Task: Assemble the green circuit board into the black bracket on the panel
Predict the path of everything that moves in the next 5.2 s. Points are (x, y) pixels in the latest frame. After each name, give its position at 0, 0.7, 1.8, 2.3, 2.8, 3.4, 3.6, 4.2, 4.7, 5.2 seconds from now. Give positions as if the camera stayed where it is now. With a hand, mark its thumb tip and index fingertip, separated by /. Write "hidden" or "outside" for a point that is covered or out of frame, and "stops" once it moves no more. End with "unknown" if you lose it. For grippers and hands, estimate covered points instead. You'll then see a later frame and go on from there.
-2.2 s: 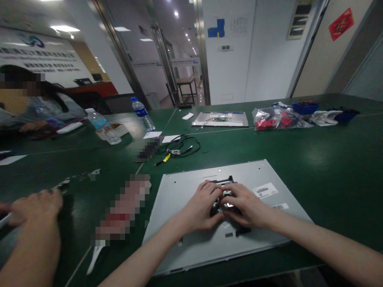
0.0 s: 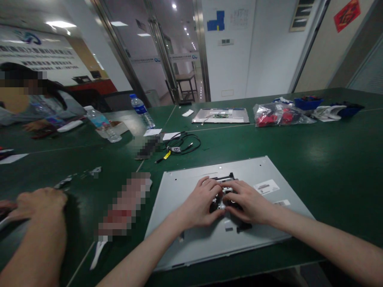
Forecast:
left hand: (225, 212)/(224, 200) (225, 212)/(225, 200) (224, 212)/(226, 200) (222, 212)/(224, 201) (216, 211)/(223, 201) (224, 213)/(224, 200) stops

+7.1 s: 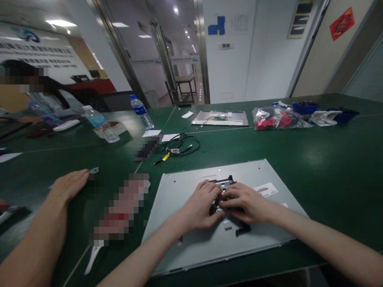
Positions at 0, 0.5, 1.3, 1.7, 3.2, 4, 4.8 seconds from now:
left hand: (226, 214)/(225, 201) (223, 214)/(225, 200) (225, 214)/(224, 201) (225, 214)/(224, 202) (224, 216)/(226, 200) (224, 215)/(227, 204) (226, 224)/(229, 202)
right hand: (229, 215)/(220, 210) (227, 214)/(221, 211) (228, 214)/(222, 210) (227, 214)/(221, 211) (229, 213)/(225, 208) (230, 212)/(225, 209) (227, 228)/(220, 208)

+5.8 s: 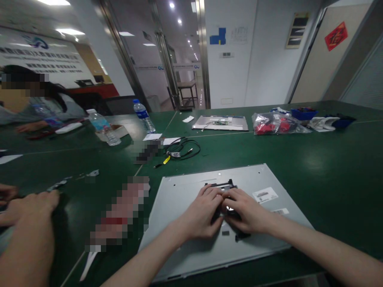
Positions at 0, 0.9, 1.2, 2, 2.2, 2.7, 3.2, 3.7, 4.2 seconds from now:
left hand: (222, 220)/(228, 206) (228, 239)/(229, 206) (225, 231)/(229, 206) (222, 229)/(229, 203) (222, 235)/(228, 204) (222, 226)/(227, 205) (221, 221)/(227, 207) (223, 223)/(226, 208) (224, 229)/(226, 206)
right hand: (230, 219)/(224, 213) (230, 232)/(223, 214) (226, 220)/(222, 214) (224, 230)/(217, 211) (225, 234)/(217, 211) (225, 219)/(221, 215) (228, 221)/(221, 214) (228, 221)/(225, 214) (230, 211)/(226, 207)

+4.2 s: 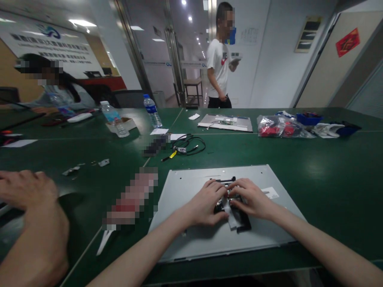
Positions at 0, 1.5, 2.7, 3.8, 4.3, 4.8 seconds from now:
left hand: (228, 217)/(231, 198) (226, 200)/(227, 196) (227, 202)/(227, 198) stops
right hand: (234, 202)/(230, 199) (234, 210)/(229, 194) (233, 209)/(231, 182) (235, 212)/(230, 182) (233, 209)/(229, 181) (233, 207)/(229, 181)

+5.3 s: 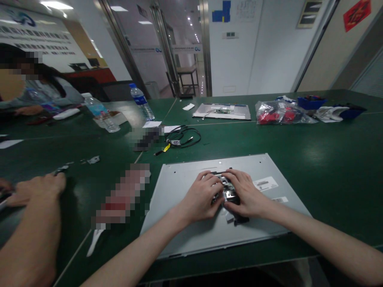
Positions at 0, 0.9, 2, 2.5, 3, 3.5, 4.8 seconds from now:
gray metal display panel: (223, 200) (223, 200) (223, 200) (223, 200) (238, 205) (304, 202) hidden
green circuit board with cables: (226, 187) (224, 188) (225, 190) (223, 192) (237, 195) (303, 192) hidden
black plastic bracket: (227, 192) (227, 192) (228, 195) (226, 196) (241, 199) (308, 197) hidden
left hand: (223, 199)/(224, 196) (225, 205)/(223, 196) (220, 195)/(221, 193) (172, 235)/(166, 212) (171, 241)/(168, 216) (238, 239)/(239, 216) unknown
right hand: (227, 204)/(222, 177) (229, 213)/(222, 178) (251, 206)/(246, 179) (276, 236)/(279, 203) (290, 237)/(294, 214) (238, 218)/(231, 206) unknown

